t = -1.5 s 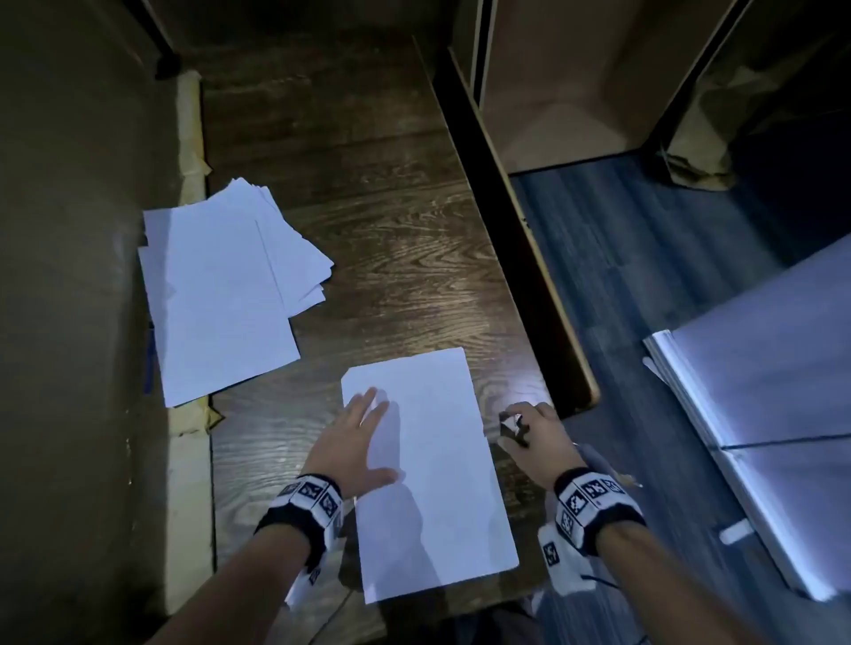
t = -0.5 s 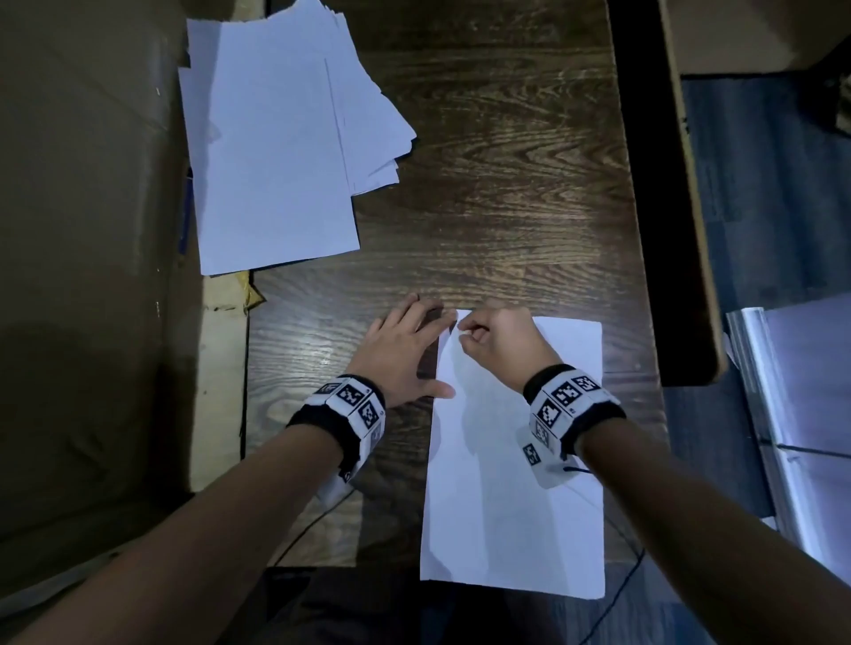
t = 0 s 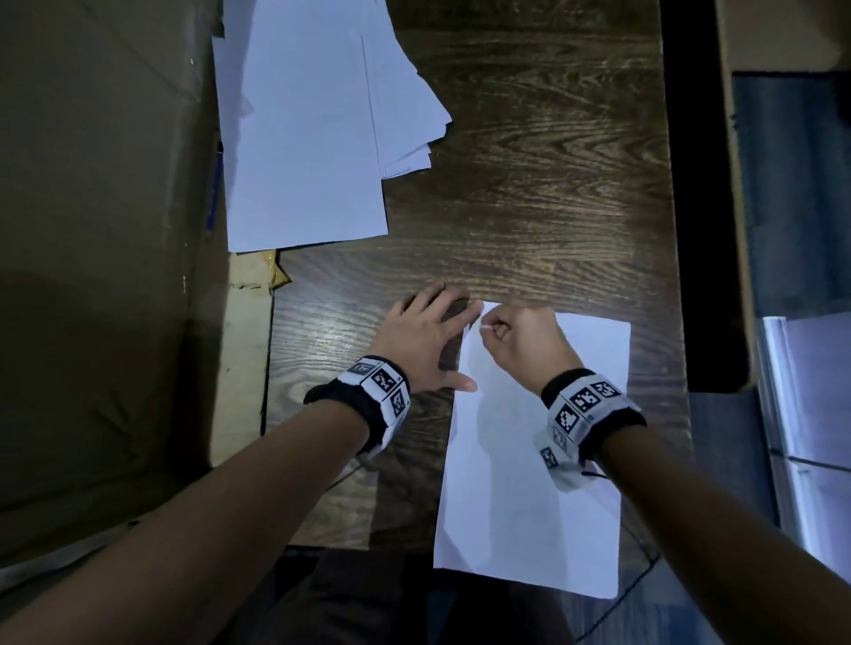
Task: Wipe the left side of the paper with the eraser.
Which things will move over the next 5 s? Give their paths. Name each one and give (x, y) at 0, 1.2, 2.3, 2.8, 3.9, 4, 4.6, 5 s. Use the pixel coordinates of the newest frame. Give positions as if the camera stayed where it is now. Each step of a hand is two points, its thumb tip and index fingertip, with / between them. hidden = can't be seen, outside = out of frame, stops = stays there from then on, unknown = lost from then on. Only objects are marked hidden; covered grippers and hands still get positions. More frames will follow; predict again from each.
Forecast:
small white eraser: (487, 327) (485, 309) (485, 343) (471, 333) (483, 330) (484, 335) (487, 360) (492, 338)
left hand: (474, 386)/(477, 302) (474, 390)/(477, 302) (474, 389)/(477, 303) (474, 390)/(479, 302) (475, 389)/(478, 303) (475, 390)/(478, 302) (473, 410)/(477, 302) (472, 413)/(476, 298)
right hand: (489, 329)/(485, 330) (491, 311)/(486, 313) (493, 347)/(493, 361) (480, 336)/(476, 343) (489, 336)/(488, 346) (489, 338)/(488, 347) (493, 369)/(493, 379) (502, 344)/(501, 355)

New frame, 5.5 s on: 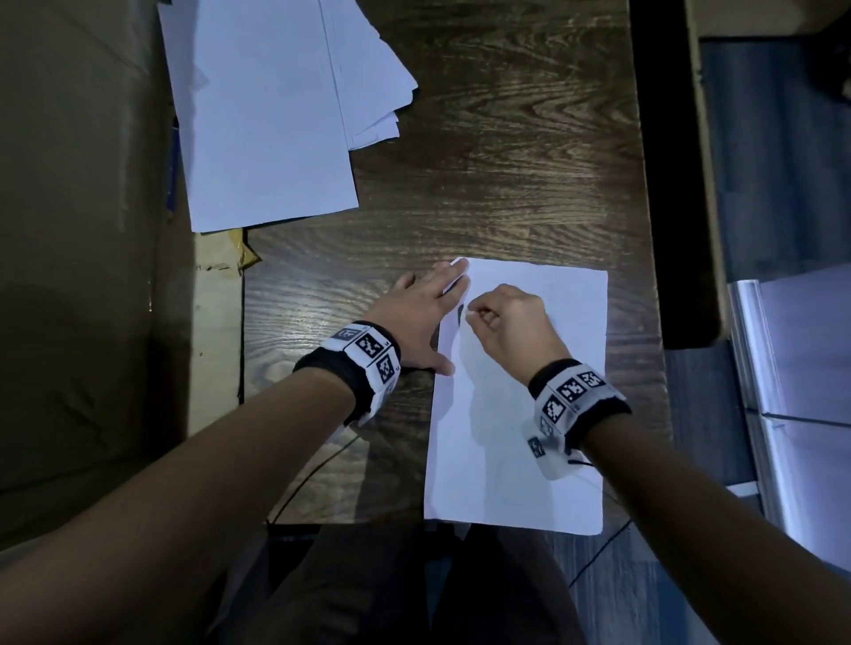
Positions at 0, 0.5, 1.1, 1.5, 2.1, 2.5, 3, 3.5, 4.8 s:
white paper sheet: (519, 394) (519, 394) (519, 394) (519, 394) (519, 394) (519, 394) (519, 394) (519, 394) (500, 351)
small white eraser: (471, 313) (460, 364) (457, 317) (451, 353) (464, 331) (458, 370) (464, 346) (485, 289) (527, 329)
left hand: (453, 372)/(465, 274) (456, 392)/(463, 273) (454, 394)/(464, 273) (450, 391)/(464, 272) (454, 393)/(464, 272) (455, 393)/(464, 272) (454, 393)/(464, 273) (455, 393)/(465, 273) (449, 340)/(486, 272)
right hand: (474, 315)/(472, 316) (466, 366)/(465, 378) (464, 321)/(465, 331) (458, 364)/(456, 378) (472, 338)/(473, 353) (467, 378)/(466, 390) (469, 351)/(472, 364) (493, 290)/(490, 298) (531, 330)/(522, 327)

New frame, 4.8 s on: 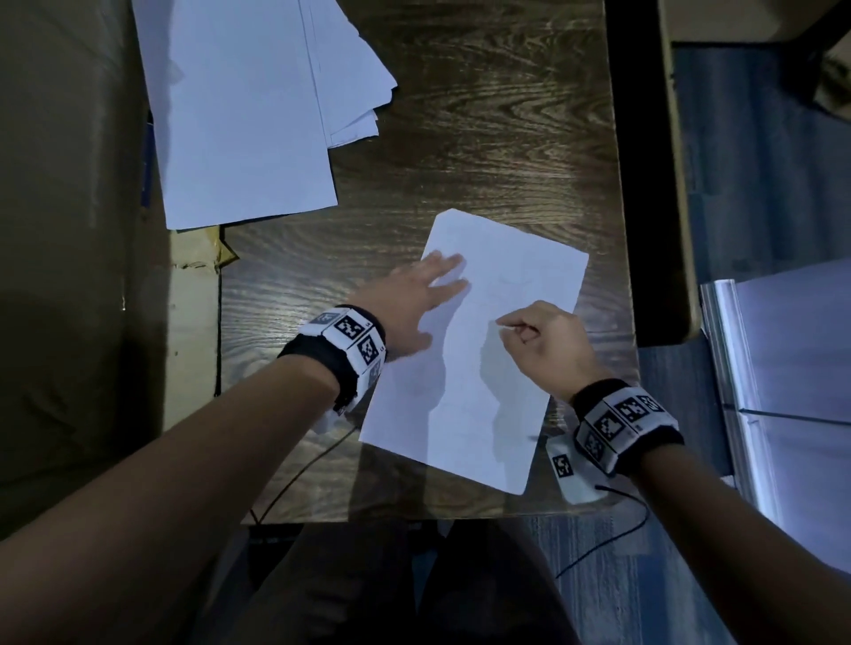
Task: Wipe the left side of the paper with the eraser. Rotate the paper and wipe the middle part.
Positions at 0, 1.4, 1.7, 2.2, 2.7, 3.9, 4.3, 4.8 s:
white paper sheet: (475, 348) (447, 324) stops
small white eraser: (504, 327) (482, 356) (473, 367) (469, 365) (477, 340) (486, 347) (472, 382) (477, 366)
left hand: (427, 338)/(464, 271) (460, 396)/(479, 301) (459, 399)/(477, 302) (459, 402)/(479, 302) (459, 400)/(479, 300) (459, 399)/(484, 307) stops
right hand: (508, 328)/(499, 325) (486, 365)/(483, 357) (478, 379)/(479, 374) (471, 372)/(473, 370) (482, 345)/(483, 342) (492, 350)/(492, 353) (475, 388)/(478, 391) (479, 370)/(480, 375)

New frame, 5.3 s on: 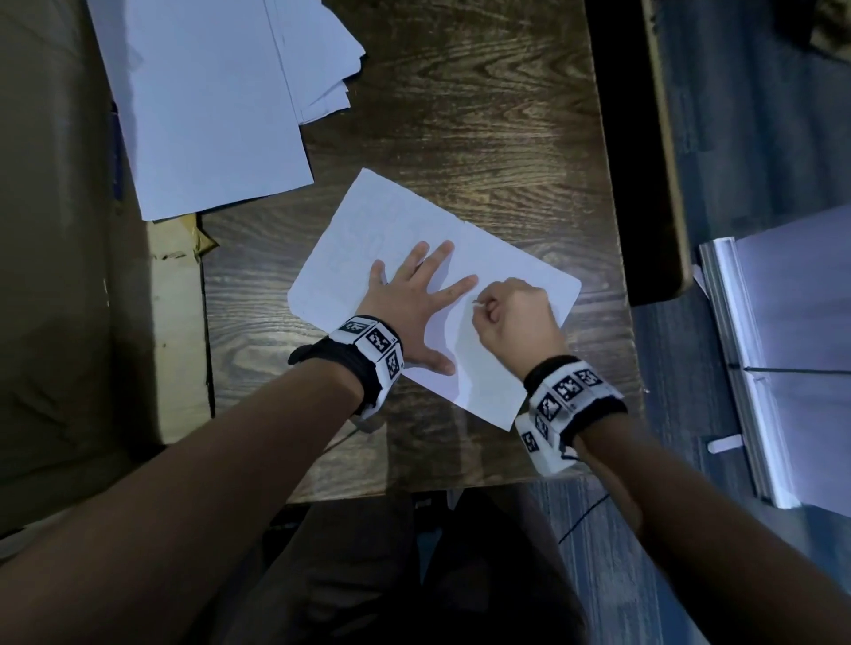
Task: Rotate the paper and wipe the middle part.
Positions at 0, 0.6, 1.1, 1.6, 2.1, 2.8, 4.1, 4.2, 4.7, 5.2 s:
white paper sheet: (435, 295) (435, 295) (434, 297) (429, 293) (429, 291) (429, 291) (429, 291) (429, 291) (429, 291) (429, 248)
small white eraser: (477, 303) (493, 298) (530, 301) (494, 315) (495, 283) (493, 302) (517, 326) (519, 325) (505, 334) (503, 318)
left hand: (453, 368)/(472, 274) (454, 368)/(473, 273) (472, 357)/(478, 270) (494, 359)/(496, 259) (492, 360)/(495, 260) (493, 362)/(496, 260) (493, 363)/(510, 269) (494, 361)/(510, 267) (491, 363)/(509, 268) (479, 352)/(487, 259)
right hand: (484, 308)/(484, 312) (500, 302)/(499, 306) (534, 303)/(535, 303) (495, 323)/(497, 328) (501, 286)/(500, 292) (497, 303)/(497, 310) (520, 331)/(520, 338) (523, 331)/(523, 338) (512, 338)/(513, 344) (507, 322)/(506, 321)

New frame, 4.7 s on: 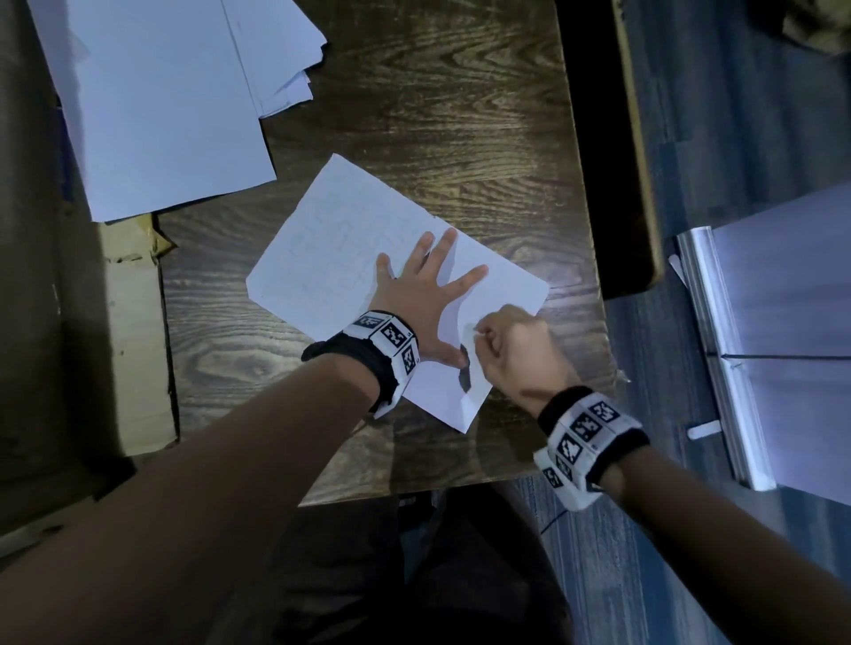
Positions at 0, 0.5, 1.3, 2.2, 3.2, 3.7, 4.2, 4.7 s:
white paper sheet: (399, 289) (398, 245) stops
small white eraser: (477, 331) (475, 315) (448, 333) (413, 308) (410, 306) (410, 316) (415, 326) (426, 349)
left hand: (465, 360)/(481, 263) (451, 350)/(458, 254) (443, 357)/(452, 249) (413, 366)/(385, 258) (412, 365)/(399, 260) (414, 367)/(406, 262) (411, 373)/(403, 259) (412, 374)/(404, 261)
right hand: (484, 334)/(486, 341) (479, 318)/(478, 317) (451, 334)/(451, 336) (415, 307)/(417, 312) (409, 307)/(414, 315) (412, 320)/(415, 330) (417, 326)/(420, 332) (424, 354)/(430, 360)

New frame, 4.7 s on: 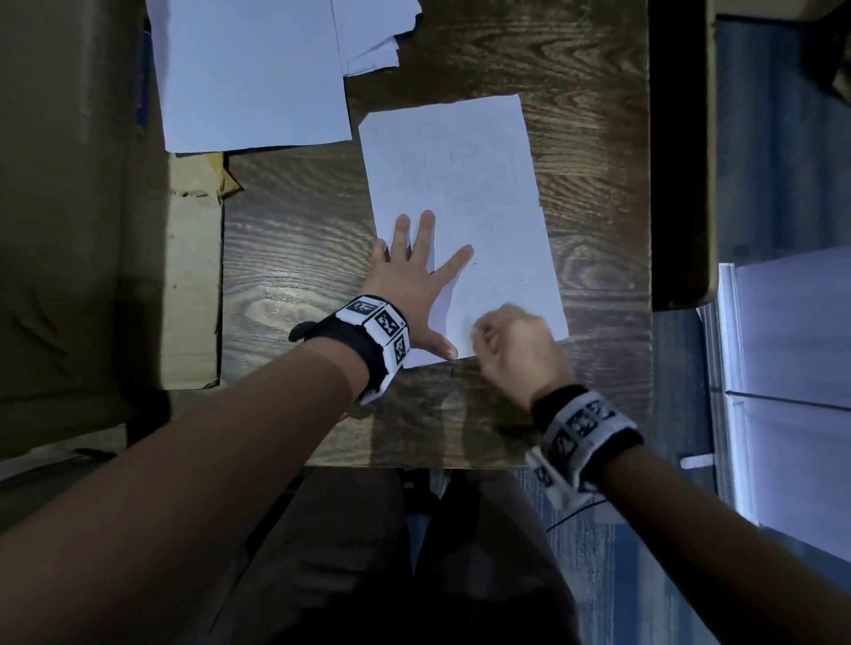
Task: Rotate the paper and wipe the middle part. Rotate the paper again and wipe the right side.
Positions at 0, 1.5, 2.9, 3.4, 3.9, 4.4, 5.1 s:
white paper sheet: (461, 227) (461, 227) (461, 227) (461, 227) (460, 226) (492, 315) (483, 321)
small white eraser: (477, 330) (498, 315) (561, 274) (493, 319) (514, 260) (537, 292) (467, 273)
left hand: (456, 353)/(466, 240) (467, 353)/(469, 239) (472, 349)/(469, 234) (473, 347)/(470, 234) (472, 347)/(470, 235) (493, 382)/(485, 302) (444, 303)/(478, 186)
right hand: (475, 334)/(479, 341) (501, 316)/(500, 325) (570, 272)/(567, 286) (494, 320)/(496, 330) (518, 259)/(518, 269) (543, 296)/(544, 295) (470, 278)/(469, 286)

